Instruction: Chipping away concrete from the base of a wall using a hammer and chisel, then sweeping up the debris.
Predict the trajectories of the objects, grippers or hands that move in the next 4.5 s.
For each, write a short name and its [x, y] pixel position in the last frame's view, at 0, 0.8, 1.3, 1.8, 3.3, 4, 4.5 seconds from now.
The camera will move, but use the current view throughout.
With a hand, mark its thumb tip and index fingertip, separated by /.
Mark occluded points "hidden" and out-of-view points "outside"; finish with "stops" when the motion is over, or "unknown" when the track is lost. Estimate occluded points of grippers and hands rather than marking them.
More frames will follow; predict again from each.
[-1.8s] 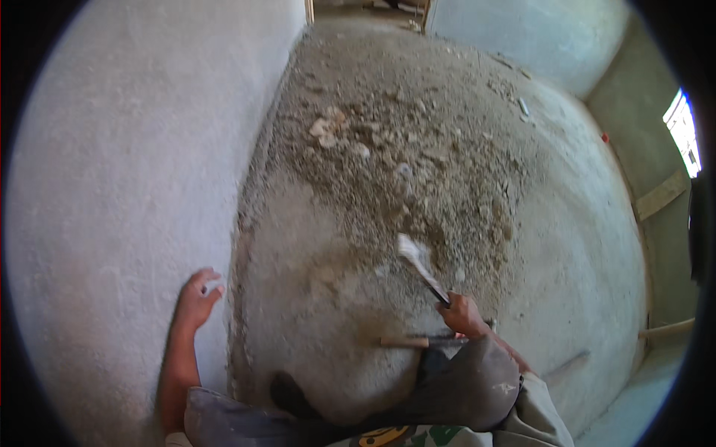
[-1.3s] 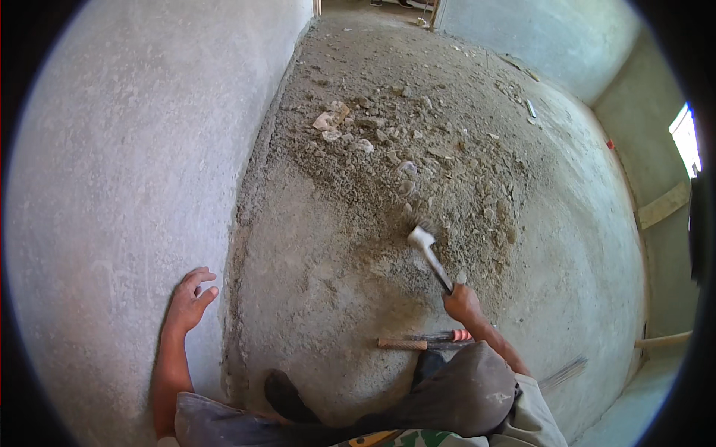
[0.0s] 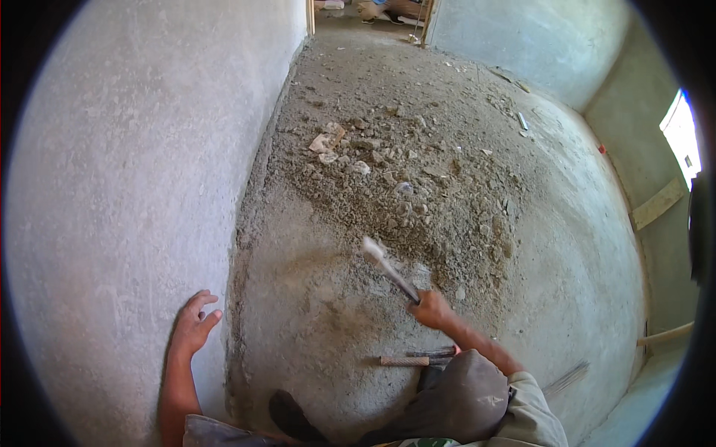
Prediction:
metal hatchet: [389, 269] [335, 352] [370, 280] [381, 251] [413, 258] [367, 242] [358, 256]
right hand: [406, 306]/[416, 305] [387, 352]/[386, 343] [395, 314]/[403, 310] [403, 285]/[408, 282] [415, 291]/[429, 283] [380, 256]/[395, 279] [371, 286]/[384, 274]

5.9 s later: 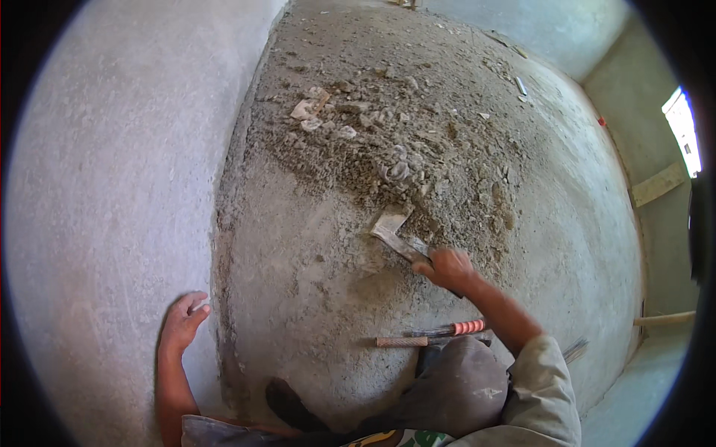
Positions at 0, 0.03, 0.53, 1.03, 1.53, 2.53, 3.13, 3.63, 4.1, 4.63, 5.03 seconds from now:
metal hatchet: [407, 250] [423, 257] stops
gray cloth rag: [399, 167] [399, 167] [399, 167] [447, 145] [489, 126] [498, 253] [495, 256] [532, 237] [578, 232] [613, 291] [582, 314]
left hand: [207, 310]/[203, 297] [206, 310]/[203, 298] [208, 314]/[205, 300] [227, 300]/[224, 286] [213, 309]/[209, 296] [213, 309]/[209, 296] [262, 285]/[256, 270] [271, 284]/[265, 271] [275, 287]/[269, 273] [280, 294]/[275, 280] [284, 292]/[280, 279]
right hand: [414, 265]/[431, 258] [412, 254]/[428, 245] [440, 120]/[440, 121] [476, 128]/[483, 125] [494, 133]/[496, 140] [497, 273]/[499, 272] [503, 272]/[509, 265] [557, 237]/[556, 237] [611, 211]/[606, 210] [642, 285]/[643, 286] [441, 305]/[450, 283]

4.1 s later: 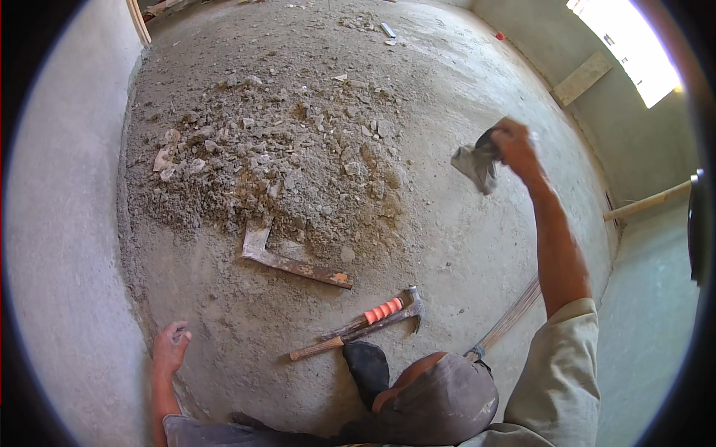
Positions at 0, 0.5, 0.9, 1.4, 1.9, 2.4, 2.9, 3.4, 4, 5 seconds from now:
metal hatchet: [288, 265] [288, 265] [288, 265] [277, 263] [310, 343] [302, 316] [299, 307] [302, 280] [286, 256] [333, 310]
gray cloth rag: [478, 162] [558, 207] [529, 244] stops
left hand: [189, 337]/[183, 326] [197, 341]/[191, 329] [197, 339]/[191, 328] [194, 354]/[189, 344] [196, 345]/[191, 334] [187, 358]/[182, 347] [186, 363]/[180, 352] [190, 365]/[184, 354] [190, 374]/[187, 363] [197, 369]/[193, 358]
right hand: [509, 123]/[503, 124] [591, 192]/[593, 191] [343, 298]/[342, 273] [319, 280]/[327, 265] [352, 346]/[363, 323] [337, 323]/[356, 309] [334, 319]/[357, 307] [328, 295]/[355, 298] [314, 276]/[339, 281] [375, 323]/[376, 315]

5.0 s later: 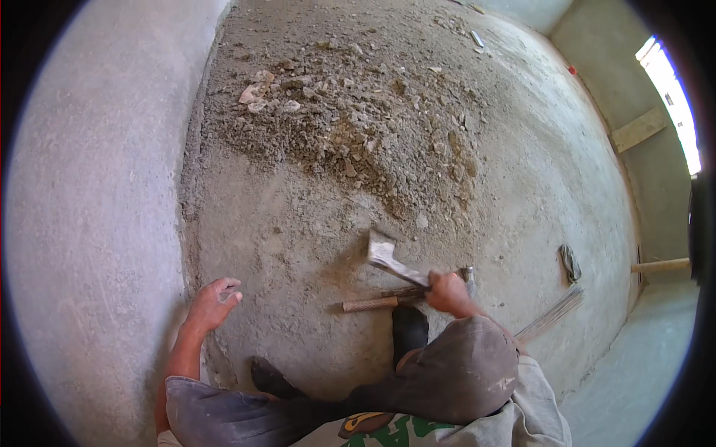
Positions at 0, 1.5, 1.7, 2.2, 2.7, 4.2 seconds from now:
metal hatchet: [399, 269] [456, 233] [410, 289] [489, 259] [506, 268] [506, 268]
chisel with orange grip: [405, 293] [405, 293] [405, 293] [405, 293] [405, 293] [425, 201]
left hand: [240, 297]/[236, 285] [243, 306]/[241, 294] [247, 298]/[245, 286] [255, 302]/[252, 291] [259, 297]/[256, 287] [386, 245]/[408, 205]
right hand: [429, 295]/[432, 287] [465, 272]/[469, 267] [441, 298]/[442, 287] [481, 283]/[486, 289] [445, 287]/[455, 269] [418, 214]/[403, 220]

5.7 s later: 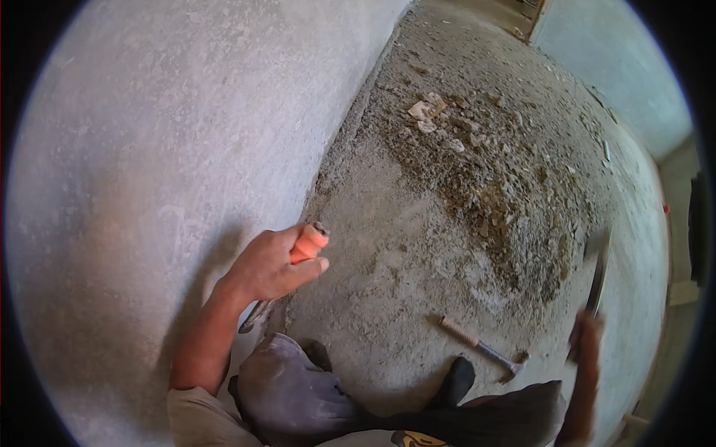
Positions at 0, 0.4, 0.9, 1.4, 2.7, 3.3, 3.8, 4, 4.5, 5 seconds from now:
metal hatchet: [596, 285] [416, 115] [387, 73] [332, 182] [327, 193] [531, 166] [390, 148] [395, 153] [408, 59] [336, 176]
chisel with orange grip: [296, 255] [266, 369] [215, 361] [214, 351] [208, 346] [211, 355] [222, 367] [221, 364] [224, 367] [228, 360]
left hand: [326, 266]/[320, 246] [287, 390]/[271, 364] [224, 354]/[213, 338] [223, 349]/[211, 337] [214, 348]/[211, 338] [223, 349]/[218, 336] [230, 362]/[222, 347] [228, 355]/[221, 342] [233, 360]/[225, 344] [237, 356]/[232, 344]
right hand: [583, 314]/[582, 321] [373, 168]/[378, 174] [356, 131]/[354, 151] [315, 217]/[312, 225] [335, 224]/[330, 229] [388, 175]/[381, 172] [355, 199]/[356, 203] [328, 210]/[330, 207] [374, 114]/[371, 137] [317, 210]/[320, 216]

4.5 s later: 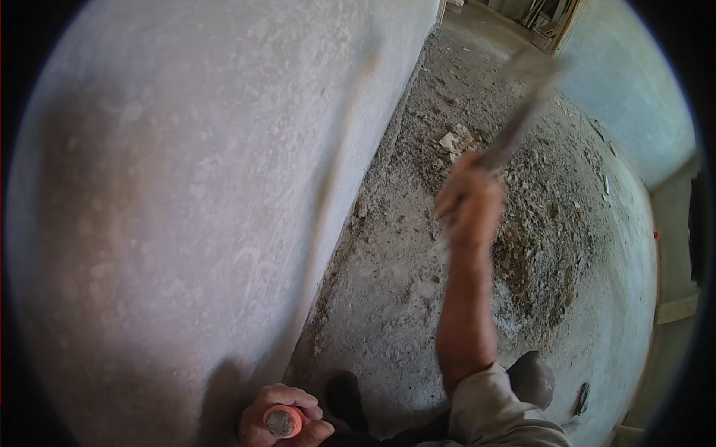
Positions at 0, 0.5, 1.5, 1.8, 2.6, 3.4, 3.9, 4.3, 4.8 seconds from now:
metal hatchet: [516, 123] [379, 207] [501, 88] [374, 212] [383, 213] [374, 223] [606, 203] [368, 213] [446, 249]
chisel with orange grip: [286, 421] [293, 417] [253, 396] [275, 385] [334, 273] [337, 290] [332, 283] stops
left hand: [325, 424]/[315, 410] [329, 419]/[318, 407] [269, 398]/[261, 380] [313, 396]/[293, 372] [354, 278]/[345, 274] [356, 283]/[348, 277] [347, 286]/[337, 278] stops
right hand: [464, 164]/[457, 186] [356, 241]/[360, 248] [434, 161]/[432, 171] [353, 247]/[353, 255] [358, 254]/[363, 262] [350, 260]/[352, 262] [455, 174]/[449, 178] [354, 257]/[349, 259] [447, 288]/[456, 282]

